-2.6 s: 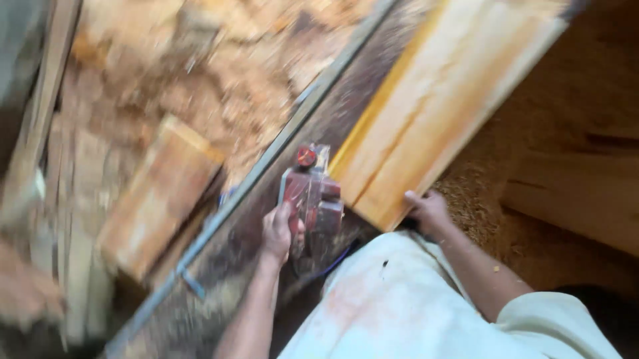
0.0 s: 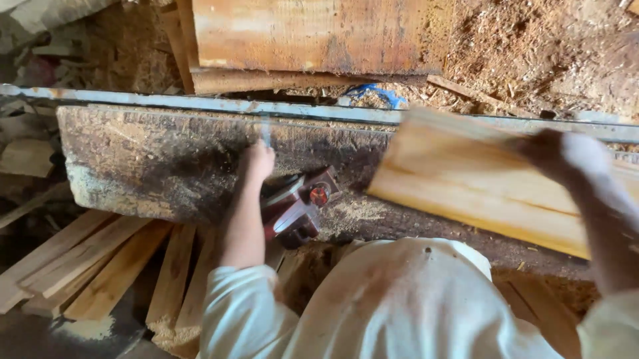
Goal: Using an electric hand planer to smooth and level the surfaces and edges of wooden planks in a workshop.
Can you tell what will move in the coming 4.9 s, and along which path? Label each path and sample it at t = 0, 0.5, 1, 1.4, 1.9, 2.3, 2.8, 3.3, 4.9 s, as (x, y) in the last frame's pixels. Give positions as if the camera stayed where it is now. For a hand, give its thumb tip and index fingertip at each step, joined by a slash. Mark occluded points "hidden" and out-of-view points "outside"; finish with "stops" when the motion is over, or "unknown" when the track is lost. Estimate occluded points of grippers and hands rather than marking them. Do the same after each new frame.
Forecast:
pale yellow wooden plank: (504, 187) (496, 174) (464, 174) (498, 169) stops
long metal straightedge: (389, 117) (449, 122) (481, 132) (478, 130) (485, 123) (489, 153) (489, 152) (478, 161) (482, 153)
teal pen: (266, 132) (380, 118) (376, 117) (327, 99) (339, 104) (382, 122) (402, 120) (374, 123) (373, 122)
left hand: (271, 151)/(270, 156) (368, 117)/(372, 102) (350, 125)/(359, 120) (316, 126)/(324, 111) (330, 121)/(333, 108) (363, 147)/(368, 128) (378, 150)/(384, 124) (354, 154)/(362, 128) (356, 154)/(366, 133)
right hand: (518, 144)/(532, 162) (475, 147)/(498, 118) (576, 176)/(602, 188) (576, 161)/(619, 141) (608, 138)/outside (638, 180)/outside (628, 176)/(634, 144) (621, 178)/(630, 154) (585, 139)/(620, 114)

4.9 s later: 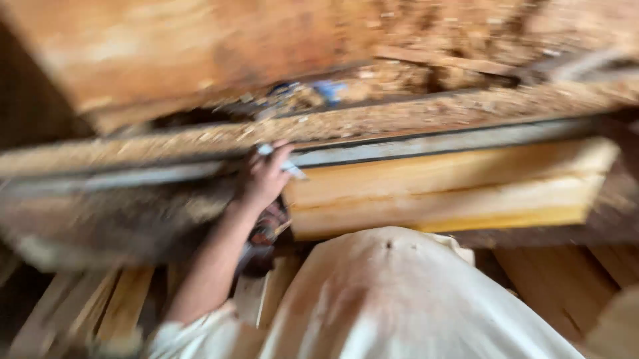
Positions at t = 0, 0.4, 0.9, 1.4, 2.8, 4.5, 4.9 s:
pale yellow wooden plank: (444, 187) (444, 187) (444, 187) (444, 187) (444, 187) (444, 187) (419, 210)
long metal straightedge: (434, 143) (450, 147) (411, 159) (397, 158) (401, 159) (392, 123) (437, 120)
teal pen: (283, 162) hidden hidden hidden (608, 107) (249, 140) (223, 167)
left hand: (292, 169)/(294, 148) (427, 123)/(421, 130) outside/(634, 127) (574, 136)/(567, 136) outside (256, 139)/(251, 140) (173, 190)/(177, 183)
right hand: (556, 107)/(601, 72) (582, 137)/outside (603, 135)/outside (524, 82)/(515, 92) (498, 147)/(612, 125) (496, 98)/(520, 109) (419, 162)/(446, 145)

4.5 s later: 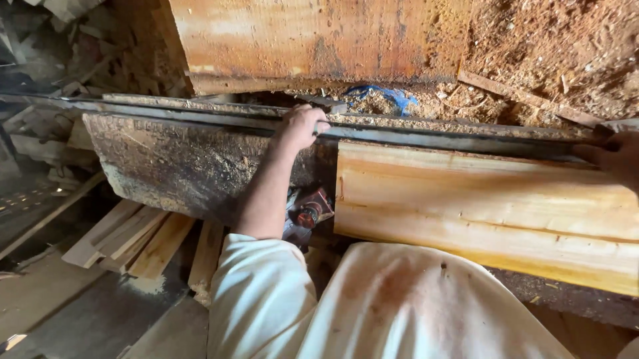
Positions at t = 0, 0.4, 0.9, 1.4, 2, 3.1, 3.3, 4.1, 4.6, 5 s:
red electric hand planer: (303, 219) (303, 219) (303, 219) (303, 219) (303, 219) (277, 215) (284, 262) outside outside outside
pale yellow wooden plank: (494, 211) (480, 217) (495, 311) outside outside outside outside outside outside (538, 327)
long metal straightedge: (459, 143) (522, 160) stops
teal pen: (319, 128) (289, 146) (255, 166) (224, 184) stops
left hand: (326, 128)/(321, 128) (245, 153)/(250, 148) (239, 194)/(224, 178) (381, 305)/(384, 289) outside (262, 232)/(263, 219) (280, 266)/(279, 258) outside outside outside
right hand: (574, 146)/(599, 163) (481, 184)/(512, 174) (487, 324)/(516, 322) outside outside outside (488, 352)/outside outside/(538, 339) (492, 320)/(546, 339) (459, 295)/(542, 335)

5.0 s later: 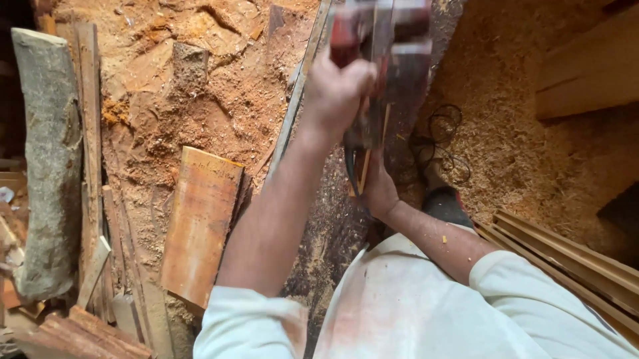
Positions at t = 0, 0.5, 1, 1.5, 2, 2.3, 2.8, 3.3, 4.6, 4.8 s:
red electric hand planer: (377, 50) (342, 239) (371, 123) (385, 44) (342, 241) (350, 198) (372, 99) outside (295, 232) (294, 235)
pale yellow wooden plank: (369, 145) (384, 94) (400, 44) (384, 120) (382, 96) (386, 84) (393, 50) (382, 88) (384, 27) (400, 43)
left hand: (367, 72)/(364, 74) (333, 295)/(325, 289) (360, 163)/(357, 150) (372, 60)/(367, 55) (332, 292)/(326, 292) (339, 245)/(335, 236) (354, 142)/(352, 133) outside (300, 252)/(297, 251) (296, 245)/(296, 250)
right hand: (351, 193)/(377, 143) (379, 159)/(383, 135) (357, 176)/(345, 147) (347, 187)/(370, 142) (370, 165)/(380, 138) (373, 161)/(378, 134) (346, 199)/(363, 140) (356, 187)/(379, 144) (390, 167)/(400, 109) (375, 177)/(391, 141)

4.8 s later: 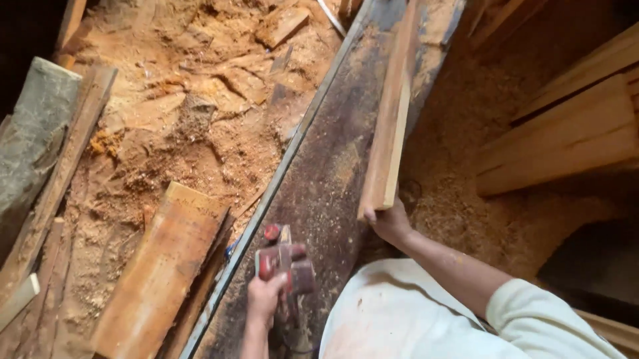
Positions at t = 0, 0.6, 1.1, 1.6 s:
red electric hand planer: (284, 267) (349, 236) (359, 202) (386, 101)
pale yellow wooden plank: (392, 110) (377, 130) (377, 131) (367, 171)
left hand: (285, 278)/(284, 284) (344, 278)/(337, 272) (351, 245)/(348, 236) (379, 116)/(374, 113)
right hand: (368, 210)/(382, 182) (354, 201)/(337, 197) (338, 231)/(356, 189) (342, 223)/(368, 182)

